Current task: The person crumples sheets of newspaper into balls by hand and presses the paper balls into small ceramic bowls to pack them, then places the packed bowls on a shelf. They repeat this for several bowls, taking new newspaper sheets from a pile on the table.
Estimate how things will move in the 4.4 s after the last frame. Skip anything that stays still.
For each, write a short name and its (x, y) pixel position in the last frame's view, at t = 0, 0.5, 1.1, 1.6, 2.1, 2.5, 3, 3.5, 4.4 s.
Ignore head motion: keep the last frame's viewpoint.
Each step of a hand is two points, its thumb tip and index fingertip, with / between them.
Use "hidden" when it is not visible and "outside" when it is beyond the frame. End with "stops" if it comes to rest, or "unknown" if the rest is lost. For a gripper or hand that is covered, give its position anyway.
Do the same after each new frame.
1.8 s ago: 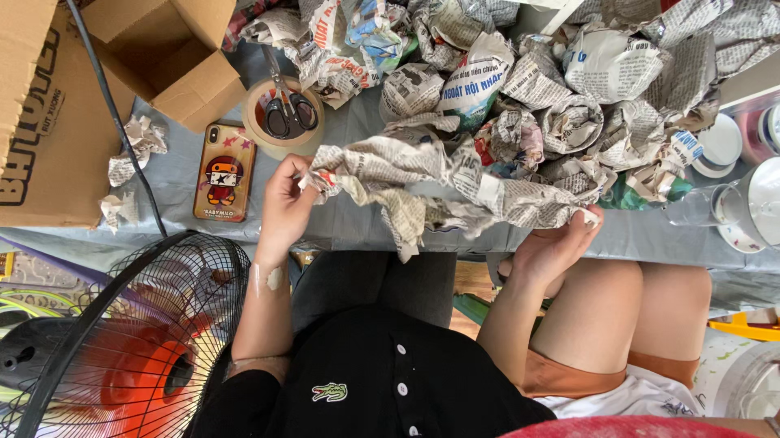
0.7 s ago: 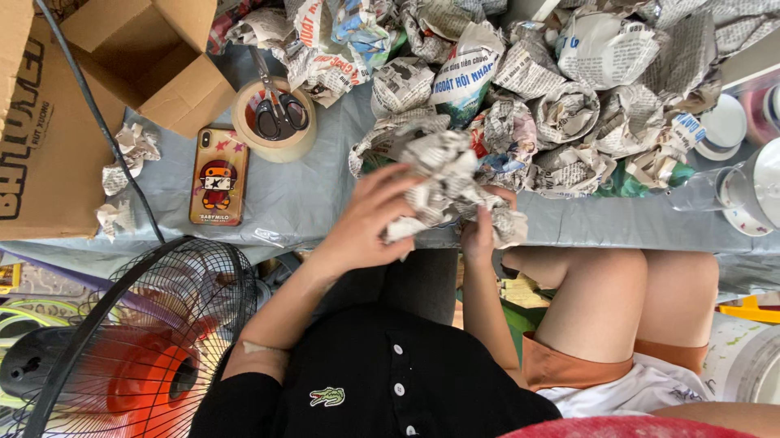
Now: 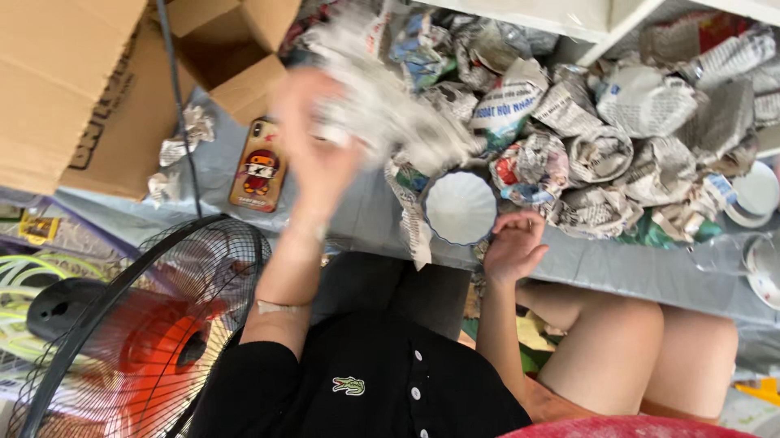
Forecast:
crumpled newspaper sheet: (372, 100) (231, 27) (222, 48) (222, 48) (222, 48) (226, 28) (221, 43) hidden hidden
crumpled newspaper with green patch: (409, 197) (409, 197) (409, 197) (409, 197) (409, 197) (409, 197) (406, 198) (267, 55) (248, 49)
left hand: (359, 138)/(342, 102) (255, 53)/(230, 35) (434, 212)/(441, 185) (477, 267)/(483, 260) (365, 157)/(359, 136) (251, 51)/(250, 52) (395, 199)/(408, 144) (215, 78)/(220, 33) (399, 91)/(399, 50)
right hand: (552, 250)/(525, 214) (540, 242)/(515, 220) (540, 245)/(512, 224) (573, 244)/(530, 232) (488, 227)/(486, 217) (450, 231)/(456, 217) (436, 238)/(453, 222) (441, 235)/(453, 226) (440, 235)/(453, 228)

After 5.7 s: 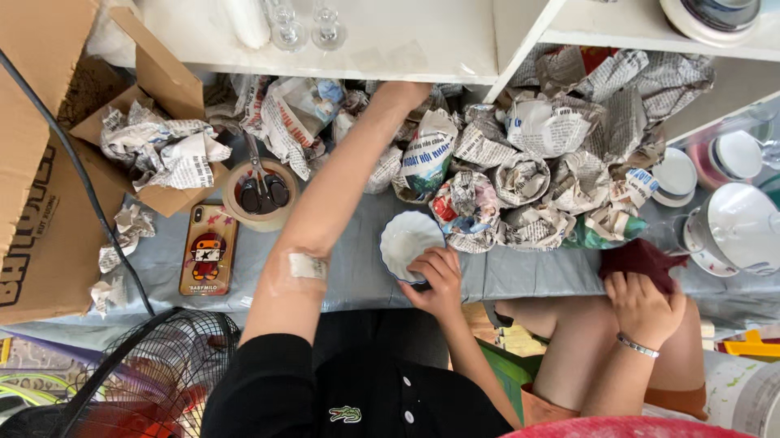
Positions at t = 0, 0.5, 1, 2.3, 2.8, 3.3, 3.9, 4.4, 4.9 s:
newspaper sheet with black-and-white photo: hidden hidden hidden (332, 265) (336, 251) (328, 240) (331, 263) (340, 250) (367, 261)
newspaper piece with red headline: (290, 119) (290, 119) (283, 122) (250, 193) stops
left hand: (442, 62)/(438, 36) (425, 63)/(421, 40) (374, 81)/(374, 61) (296, 279)/(304, 259) (327, 265)/(323, 258) (290, 262)/(286, 257) (235, 259)/(233, 254) (227, 255)/(222, 255) (361, 305)/(348, 287)
right hand: (402, 280)/(412, 268) (404, 278)/(414, 268) (405, 274)/(414, 268) (361, 272)/(356, 270) (352, 292)/(360, 293) (364, 280)/(368, 258) (424, 265)/(429, 266) (457, 262)/(468, 270) (369, 302)/(376, 271)

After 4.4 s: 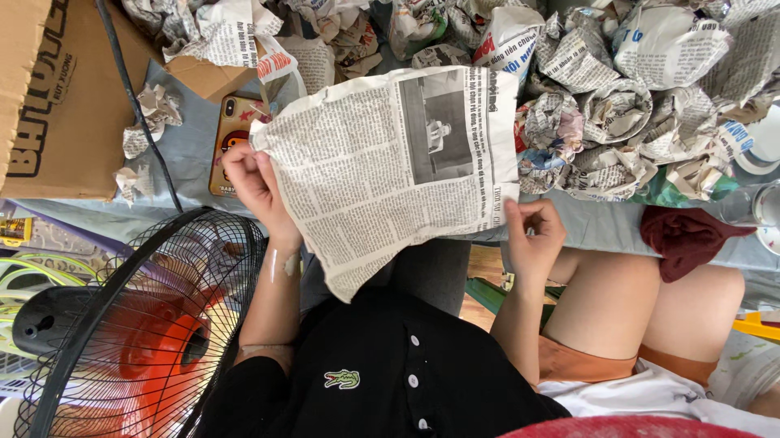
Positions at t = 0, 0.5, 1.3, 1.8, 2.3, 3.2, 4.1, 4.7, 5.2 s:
white scalloped ceramic bowl: (462, 168) (462, 168) (462, 168) (462, 168) (462, 168) (496, 203) (427, 172) (427, 176) (433, 177)
newspaper sheet with black-and-white photo: (390, 168) (424, 183) (437, 205) (429, 201) (412, 187) (404, 194) (378, 174) (384, 176) (388, 163)
left hand: (264, 156)/(259, 155) (408, 230)/(399, 209) (382, 195)/(382, 184) (391, 191)/(394, 150) (402, 190)/(390, 120) (435, 214)/(407, 146) (414, 221)/(391, 143) (422, 206)/(409, 164) (406, 181)/(409, 153)
right hand: (509, 200)/(519, 211) (415, 228)/(427, 196) (465, 257)/(480, 220) (485, 268)/(457, 247) (507, 278)/(504, 271) (500, 244)/(501, 236) (437, 214)/(436, 205) (490, 262)/(488, 250) (426, 233)/(433, 193)

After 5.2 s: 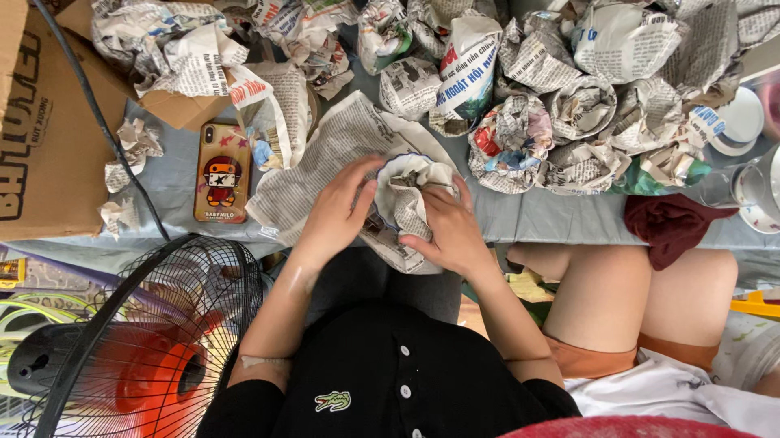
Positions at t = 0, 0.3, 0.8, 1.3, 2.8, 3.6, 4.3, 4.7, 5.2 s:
left hand: (385, 192)/(385, 164) (419, 254)/(409, 199) (413, 224)/(403, 221) (393, 243)/(392, 194) (420, 231)/(399, 204) (409, 236)/(406, 196) (413, 242)/(419, 195) (401, 242)/(411, 214) (422, 238)/(411, 198)
right hand: (410, 241)/(415, 202) (413, 220)/(417, 200) (436, 245)/(428, 232) (399, 194)/(406, 160) (450, 203)/(467, 176) (428, 218)/(441, 195) (416, 234)/(421, 209) (441, 215)/(438, 194) (441, 223)/(443, 220)

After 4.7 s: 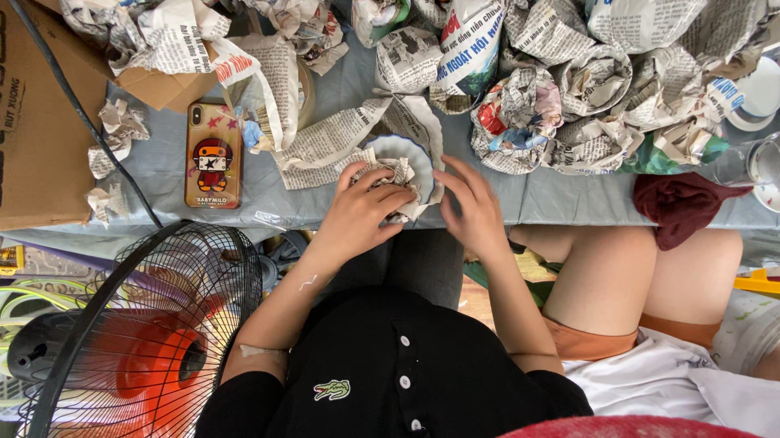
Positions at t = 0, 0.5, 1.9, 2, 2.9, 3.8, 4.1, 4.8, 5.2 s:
newspaper sheet with black-and-white photo: (366, 152) (373, 148) (406, 138) (409, 138) (418, 137) (389, 155) (392, 156) (384, 149) (387, 149)
left hand: (400, 225)/(411, 197) (422, 222)/(411, 180) (405, 200)/(412, 155) (409, 195)/(408, 146) (407, 194)/(400, 155) (419, 228)/(406, 180) (415, 216)/(404, 188) (402, 230)/(406, 213) (395, 220)/(400, 203)
right hand: (442, 198)/(439, 175) (442, 206)/(444, 203) (435, 207)/(438, 205) (433, 215)/(436, 213) (453, 193)/(495, 175) (430, 199)/(420, 172) (448, 215)/(439, 189) (416, 213)/(415, 207) (413, 192)/(419, 178)

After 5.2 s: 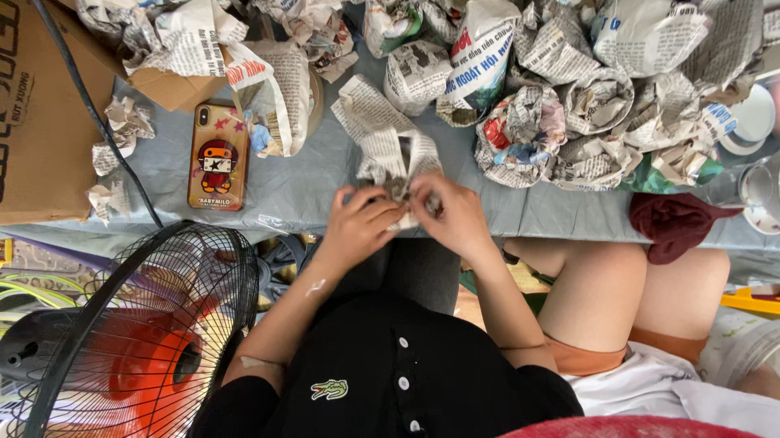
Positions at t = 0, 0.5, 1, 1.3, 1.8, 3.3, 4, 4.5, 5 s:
newspaper sheet with black-and-white photo: (392, 158) (394, 175) (394, 192) (390, 188) (387, 185) (386, 183) (400, 199) (385, 194) (388, 195)
left hand: (397, 228)/(403, 212) (377, 245)/(380, 233) (377, 243)/(383, 230) (378, 242)/(381, 227) (400, 249)/(391, 197) (397, 246)/(395, 213) (370, 211)/(371, 214) (361, 185)/(358, 144) (378, 183)/(374, 154)
right hand: (417, 202)/(423, 188) (417, 164)/(423, 133) (423, 190)/(406, 174) (402, 219)/(394, 187) (393, 216)/(393, 204) (393, 221)/(396, 217) (397, 171)/(388, 155) (390, 214)/(397, 171) (399, 211)/(395, 176)

